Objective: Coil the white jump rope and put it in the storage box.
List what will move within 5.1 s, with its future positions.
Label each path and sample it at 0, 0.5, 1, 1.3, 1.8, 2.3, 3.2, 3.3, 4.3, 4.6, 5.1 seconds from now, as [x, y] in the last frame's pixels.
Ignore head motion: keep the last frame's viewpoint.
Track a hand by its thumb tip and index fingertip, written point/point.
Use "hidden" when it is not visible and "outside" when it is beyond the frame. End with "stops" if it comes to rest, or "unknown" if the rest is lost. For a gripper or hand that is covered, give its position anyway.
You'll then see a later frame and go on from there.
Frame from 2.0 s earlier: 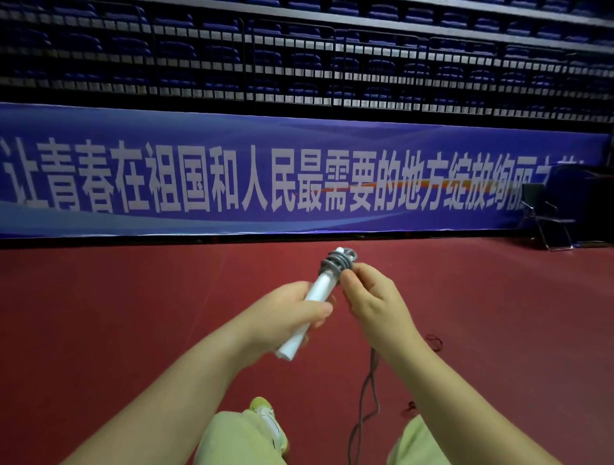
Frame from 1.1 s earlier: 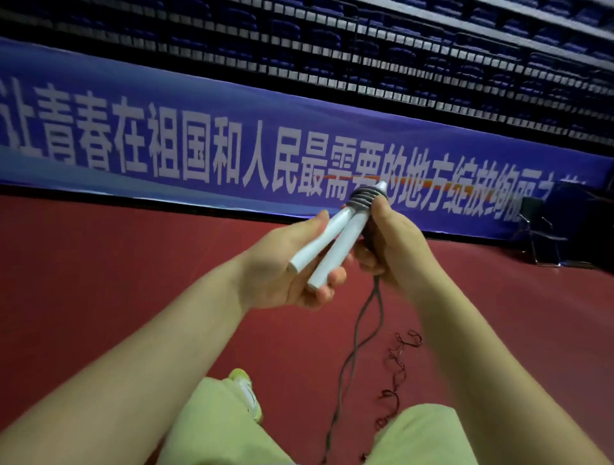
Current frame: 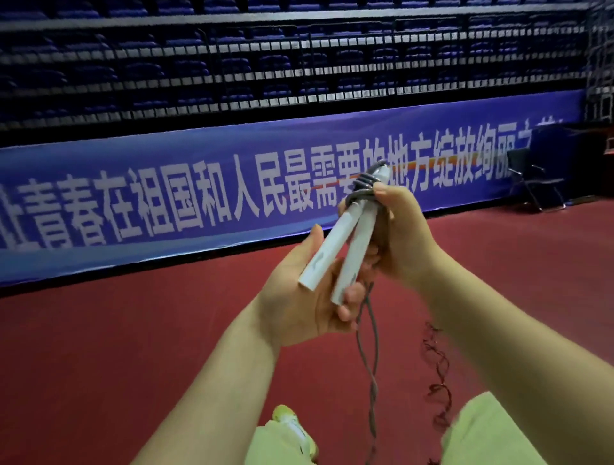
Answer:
white-handled jump rope with gray cord: [357, 219] [335, 212] [337, 227] [354, 224] [328, 229] [341, 226] [333, 228] [335, 233] [326, 222] [326, 235] [342, 255]
left hand: [325, 223]/[380, 275] [317, 218]/[322, 259] [337, 252]/[309, 254] [330, 214]/[373, 253] [315, 224]/[333, 260] [350, 242]/[333, 232] [312, 229]/[338, 251] [314, 235]/[330, 255] [336, 225]/[340, 260] [332, 250]/[327, 273] [357, 269]/[358, 293]
right hand: [364, 192]/[346, 217] [355, 192]/[362, 233] [345, 195]/[356, 226] [365, 182]/[357, 225] [349, 191]/[348, 248] [345, 200]/[357, 232] [343, 199]/[351, 242] [339, 204]/[343, 252] [329, 184]/[329, 237] [342, 205]/[351, 253] [339, 213]/[355, 260]

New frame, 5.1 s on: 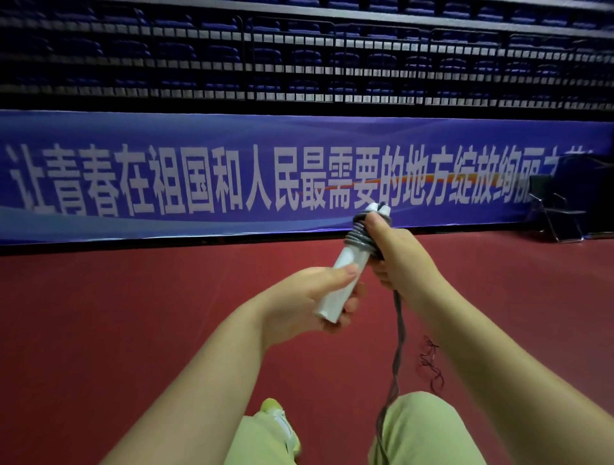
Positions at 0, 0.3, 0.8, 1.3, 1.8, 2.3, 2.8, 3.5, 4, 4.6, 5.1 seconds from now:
white-handled jump rope with gray cord: [357, 254] [336, 241] [332, 244] [353, 239] [352, 228] [349, 244] [358, 237] [342, 242] [352, 244] [333, 226] [326, 256]
left hand: [371, 269]/[368, 294] [343, 276]/[341, 275] [336, 270]/[314, 271] [327, 226]/[388, 284] [340, 223]/[349, 273] [344, 242]/[318, 272] [338, 241]/[364, 276] [315, 236]/[332, 296] [327, 236]/[336, 286] [313, 226]/[325, 262] [317, 261]/[310, 277]
right hand: [359, 212]/[369, 260] [341, 204]/[358, 245] [326, 215]/[345, 258] [345, 218]/[348, 238] [357, 218]/[359, 254] [357, 224]/[352, 277] [368, 204]/[356, 245] [362, 219]/[357, 267] [361, 213]/[366, 264] [333, 196]/[337, 245] [332, 241]/[335, 269]

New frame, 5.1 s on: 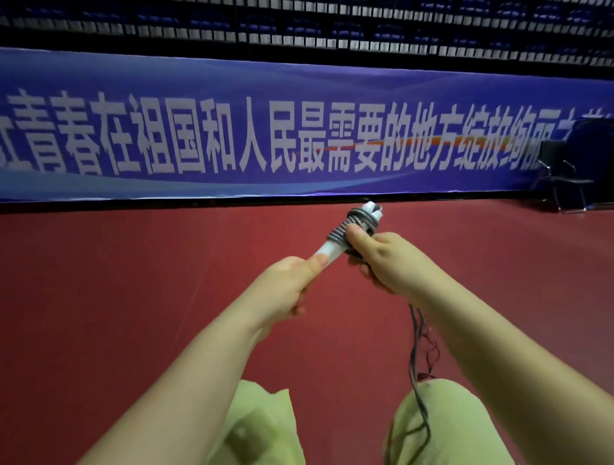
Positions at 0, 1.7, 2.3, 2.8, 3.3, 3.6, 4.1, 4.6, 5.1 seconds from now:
white-handled jump rope with gray cord: [337, 244] [391, 192] [485, 152] [441, 199] [382, 254] [420, 264] [440, 304] [404, 265] [359, 296]
left hand: [324, 250]/[315, 271] [373, 177]/[370, 258] [499, 175]/[450, 193] [420, 176]/[481, 289] [384, 253]/[351, 312] [437, 288]/[372, 305] [395, 299]/[544, 430] [362, 243]/[428, 364] [366, 294]/[345, 371]
right hand: [345, 225]/[348, 262] [404, 156]/[402, 232] [496, 82]/[466, 163] [458, 178]/[432, 258] [395, 231]/[375, 245] [412, 212]/[421, 284] [467, 251]/[399, 280] [450, 197]/[436, 292] [345, 271]/[360, 319]

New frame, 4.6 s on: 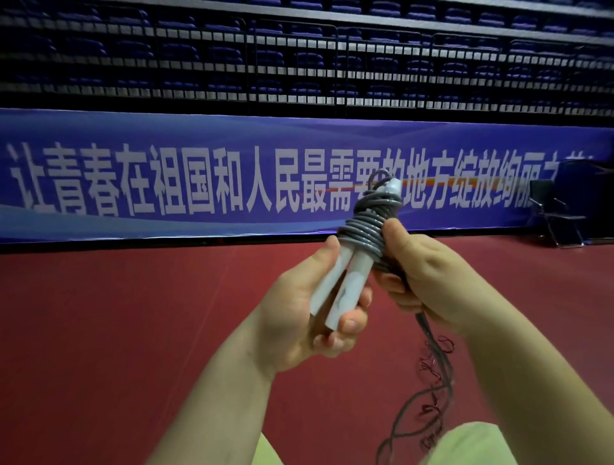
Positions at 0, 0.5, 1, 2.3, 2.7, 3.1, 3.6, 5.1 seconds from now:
white-handled jump rope with gray cord: [361, 245] [342, 278] [338, 260] [352, 267] [347, 240] [357, 263] [373, 254] [343, 247]
left hand: [336, 232]/[374, 297] [344, 269]/[333, 324] [327, 256]/[321, 288] [337, 261]/[368, 298] [329, 243]/[359, 264] [353, 271]/[355, 288] [372, 311]/[385, 312] [320, 248]/[348, 294]
right hand: [381, 208]/[385, 267] [334, 265]/[345, 298] [332, 227]/[328, 257] [364, 249]/[368, 295] [363, 220]/[358, 274] [356, 236]/[368, 290] [388, 234]/[348, 260] [345, 235]/[358, 290]

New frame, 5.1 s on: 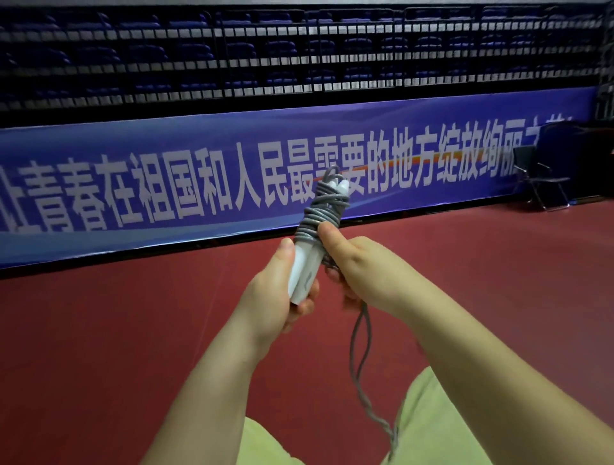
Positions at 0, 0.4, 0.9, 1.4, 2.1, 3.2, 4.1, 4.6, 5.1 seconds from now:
white-handled jump rope with gray cord: [315, 233] [330, 258] [335, 252] [324, 246] [331, 242] [340, 257] [343, 252] [342, 261] [335, 242]
left hand: [293, 236]/[325, 278] [320, 260]/[313, 301] [303, 261]/[386, 314] [292, 245]/[332, 300] [331, 254]/[319, 277] [347, 295]/[327, 299] [332, 260]/[327, 273] [332, 264]/[341, 306] [343, 253]/[324, 281]
right hand: [315, 220]/[334, 273] [314, 242]/[336, 286] [347, 260]/[307, 271] [333, 239]/[347, 280] [337, 215]/[329, 248] [342, 231]/[355, 269] [341, 229]/[363, 277] [347, 244]/[356, 268] [351, 222]/[364, 267]

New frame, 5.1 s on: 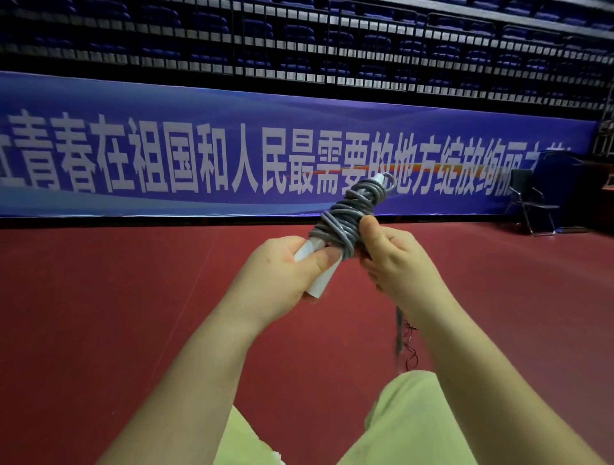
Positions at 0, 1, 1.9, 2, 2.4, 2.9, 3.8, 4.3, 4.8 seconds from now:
white-handled jump rope with gray cord: [340, 230] [336, 246] [332, 247] [330, 248] [326, 242] [327, 266] [331, 249] [331, 273] [332, 273]
left hand: [347, 242]/[321, 268] [321, 225]/[317, 287] [322, 244]/[351, 311] [316, 235]/[341, 304] [333, 244]/[327, 300] [301, 244]/[312, 298] [317, 254]/[305, 266] [304, 238]/[364, 300] [322, 250]/[353, 285]
right hand: [359, 213]/[365, 259] [353, 219]/[354, 266] [346, 217]/[348, 261] [346, 215]/[355, 262] [340, 219]/[345, 257] [331, 231]/[338, 283] [351, 217]/[333, 247] [355, 229]/[327, 246] [356, 240]/[342, 269]

